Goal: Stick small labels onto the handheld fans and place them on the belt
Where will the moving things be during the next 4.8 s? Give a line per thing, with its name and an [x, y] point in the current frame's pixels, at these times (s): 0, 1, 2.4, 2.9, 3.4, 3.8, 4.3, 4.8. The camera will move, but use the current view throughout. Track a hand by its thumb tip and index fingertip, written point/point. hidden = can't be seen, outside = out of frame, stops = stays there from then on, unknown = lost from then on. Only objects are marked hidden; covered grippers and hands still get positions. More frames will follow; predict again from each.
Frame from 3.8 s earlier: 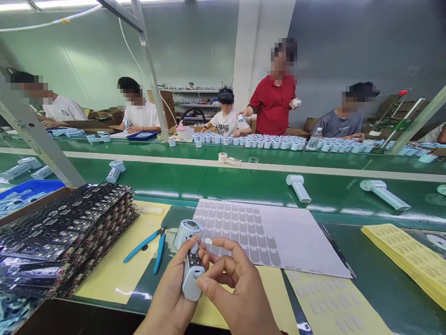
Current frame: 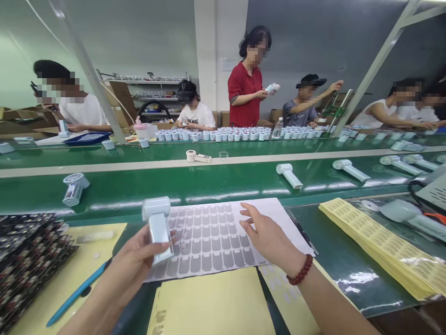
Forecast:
light blue handheld fan: [159, 228] [205, 183] stops
light blue handheld fan: [74, 188] hidden [148, 298] [124, 333] outside [112, 334] [106, 334] [94, 324]
small grey sticker: hidden hidden [238, 243] outside outside outside outside hidden

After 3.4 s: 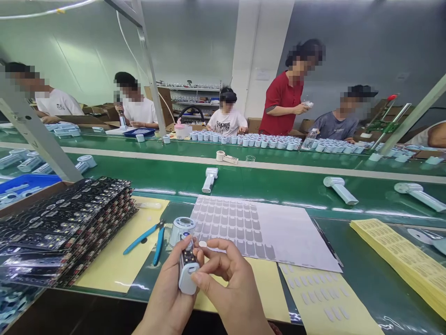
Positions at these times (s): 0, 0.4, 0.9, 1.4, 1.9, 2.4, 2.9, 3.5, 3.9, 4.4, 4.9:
light blue handheld fan: [186, 254] [185, 253] [180, 252] [175, 244] [187, 236] [201, 236] [205, 232] [205, 193] [202, 171] [207, 173] [207, 173]
small grey sticker: [189, 281] [189, 278] [178, 283] hidden hidden hidden hidden hidden hidden hidden hidden
left hand: [192, 240]/[191, 240] [192, 239]/[191, 238] [185, 246]/[189, 240] [190, 248]/[192, 240] [201, 242]/[200, 237] [193, 228]/[203, 227] [200, 230]/[203, 224] [204, 202]/[206, 196] [201, 168]/[200, 169] [207, 202]/[205, 194] [206, 223]/[207, 220]
right hand: [195, 279]/[203, 249] [194, 276]/[203, 247] [198, 259]/[213, 228] [202, 267]/[199, 273] [204, 260]/[208, 266] [202, 263]/[205, 267] [208, 254]/[209, 260] [276, 249]/[270, 232] [279, 255]/[269, 235] [276, 252]/[268, 231] [277, 251]/[274, 229]

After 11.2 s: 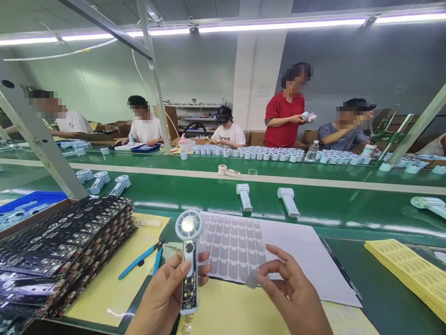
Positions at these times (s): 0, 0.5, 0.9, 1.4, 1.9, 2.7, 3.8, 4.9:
light blue handheld fan: [190, 259] [176, 280] [175, 285] [175, 282] [175, 284] [176, 283] [159, 269] [199, 266]
small grey sticker: [253, 278] [179, 333] [176, 320] [176, 326] [177, 316] [180, 308] hidden hidden
left hand: [196, 259]/[200, 252] [186, 266]/[188, 264] [185, 263]/[187, 264] [185, 262]/[187, 262] [188, 262]/[189, 264] [187, 267]/[185, 271] [177, 267]/[179, 266] [196, 250]/[202, 249]
right hand: [260, 269]/[265, 249] [190, 332]/[200, 274] [184, 320]/[196, 266] [185, 321]/[195, 270] [184, 314]/[194, 266] [175, 315]/[199, 257] [198, 303]/[200, 311] [200, 296]/[205, 301]

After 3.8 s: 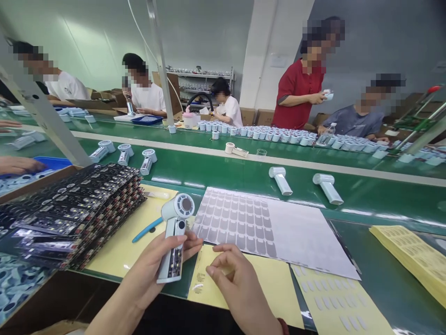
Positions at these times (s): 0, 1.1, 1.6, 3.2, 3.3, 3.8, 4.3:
light blue handheld fan: [175, 236] [214, 235] [222, 224] [226, 167] stops
light blue handheld fan: [147, 161] [147, 161] [147, 161] hidden [183, 153] [200, 223] [197, 240]
small grey sticker: hidden hidden hidden hidden hidden [263, 199] [198, 267]
left hand: [189, 235]/[191, 234] [208, 221]/[211, 220] [215, 216]/[219, 215] unknown
right hand: [209, 266]/[211, 272] [214, 261]/[219, 266] [220, 248]/[220, 253] [268, 202]/[263, 193] [267, 202]/[263, 193] [265, 194]/[266, 190] [203, 269]/[212, 236]

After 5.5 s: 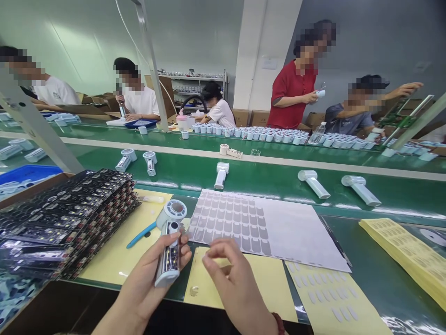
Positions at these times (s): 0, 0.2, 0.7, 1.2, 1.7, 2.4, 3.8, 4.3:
light blue handheld fan: [170, 241] [171, 244] [182, 249] [205, 233] [211, 218] [205, 172] [219, 172] [219, 172]
yellow label backing sheet: [247, 284] [247, 284] [247, 284] [247, 284] [247, 284] [236, 278] hidden hidden
left hand: [179, 238]/[182, 232] [183, 244]/[186, 238] [199, 249]/[201, 242] [204, 219]/[208, 219] [216, 218]/[216, 213] [209, 169]/[207, 166] unknown
right hand: [206, 258]/[206, 257] [201, 284]/[201, 288] [206, 276]/[209, 281] [208, 253]/[210, 259] [232, 228]/[228, 229] [229, 303]/[233, 251] [266, 213]/[261, 197] [265, 209]/[257, 200]

